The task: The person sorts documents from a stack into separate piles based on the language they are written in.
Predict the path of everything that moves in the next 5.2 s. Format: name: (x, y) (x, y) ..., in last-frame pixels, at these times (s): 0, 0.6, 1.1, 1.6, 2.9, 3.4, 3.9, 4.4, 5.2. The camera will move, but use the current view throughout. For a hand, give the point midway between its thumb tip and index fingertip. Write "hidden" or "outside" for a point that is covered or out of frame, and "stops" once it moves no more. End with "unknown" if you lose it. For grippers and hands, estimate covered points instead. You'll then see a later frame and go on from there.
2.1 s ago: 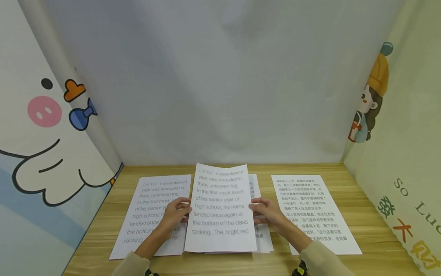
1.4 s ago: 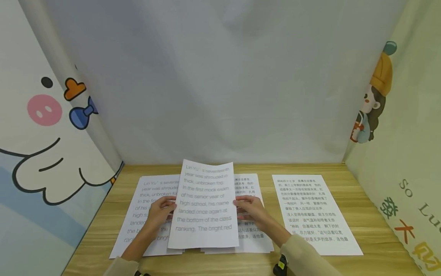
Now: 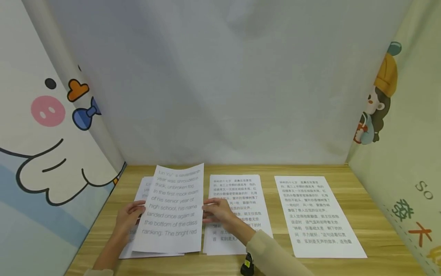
white sheet with English text: (174, 207) (158, 209) (158, 213) stops
left hand: (146, 201) (131, 203) (132, 205) (129, 204) (170, 204) (188, 204) (200, 206) (205, 206) (205, 207)
right hand: (201, 201) (185, 201) (187, 204) (190, 205) (230, 198) (254, 196) (266, 198) (263, 199) (264, 204)

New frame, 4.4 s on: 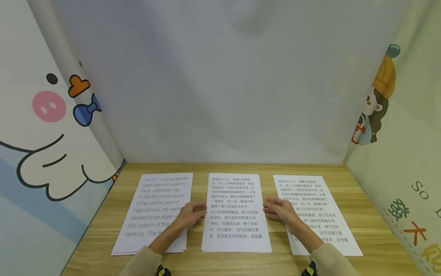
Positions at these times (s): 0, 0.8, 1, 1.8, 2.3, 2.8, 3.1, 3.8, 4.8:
white sheet with Chinese text: (236, 210) (236, 210) (236, 210) (236, 210) (235, 210) (233, 206) (235, 206) (244, 206) (270, 204)
left hand: (204, 204) (204, 205) (208, 205) (207, 202) (205, 203) (203, 201) (204, 203) (213, 203) (238, 203)
right hand: (262, 198) (262, 202) (259, 204) (259, 204) (260, 204) (259, 200) (257, 200) (266, 202) (292, 202)

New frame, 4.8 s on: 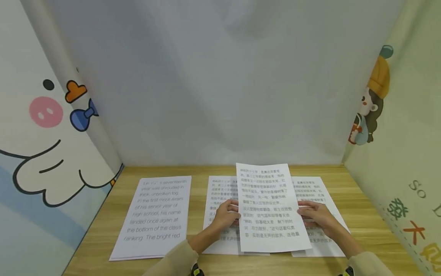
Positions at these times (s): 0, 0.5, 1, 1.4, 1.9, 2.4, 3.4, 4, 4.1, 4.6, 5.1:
white sheet with Chinese text: (269, 205) (286, 205) (304, 208) (313, 210) stops
left hand: (237, 205) (254, 205) (272, 208) (278, 210) (280, 211) (277, 211) (237, 201) (206, 198) (204, 200) (205, 205) (207, 205)
right hand: (291, 203) (305, 202) (322, 202) (330, 204) (332, 206) (338, 207) (300, 200) (272, 201) (270, 202) (261, 207) (258, 206)

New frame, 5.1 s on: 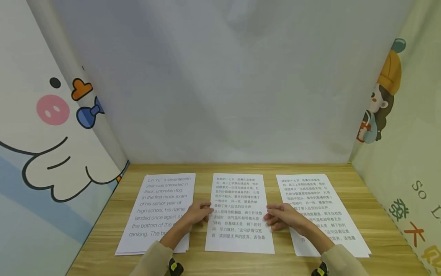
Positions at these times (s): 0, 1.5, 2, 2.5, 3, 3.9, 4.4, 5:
white sheet with Chinese text: (240, 211) (242, 211) (241, 210) (241, 210) (241, 210) (230, 205) stops
right hand: (262, 204) (265, 206) (265, 206) (267, 206) (265, 207) (261, 201) (255, 202) (253, 202)

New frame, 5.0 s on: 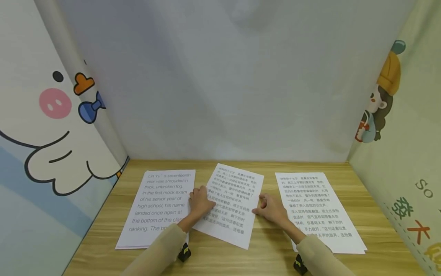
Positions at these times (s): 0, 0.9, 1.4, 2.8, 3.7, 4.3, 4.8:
white sheet with Chinese text: (232, 203) (231, 207) (231, 212) (239, 203) (255, 201) (277, 200) (293, 203)
left hand: (210, 195) (204, 197) (204, 204) (209, 198) (225, 197) (245, 197) (260, 199)
right hand: (252, 199) (255, 199) (256, 204) (261, 197) (277, 197) (297, 197) (311, 200)

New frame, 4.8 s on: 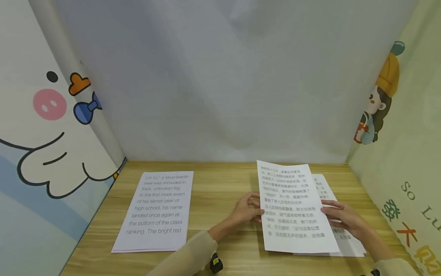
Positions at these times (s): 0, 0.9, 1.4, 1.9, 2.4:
white sheet with Chinese text: (292, 205) (315, 203) (319, 207) (318, 211) (316, 211)
left hand: (258, 201) (280, 201) (284, 206) (283, 207) (280, 207)
right hand: (310, 202) (333, 198) (336, 200) (333, 203) (337, 204)

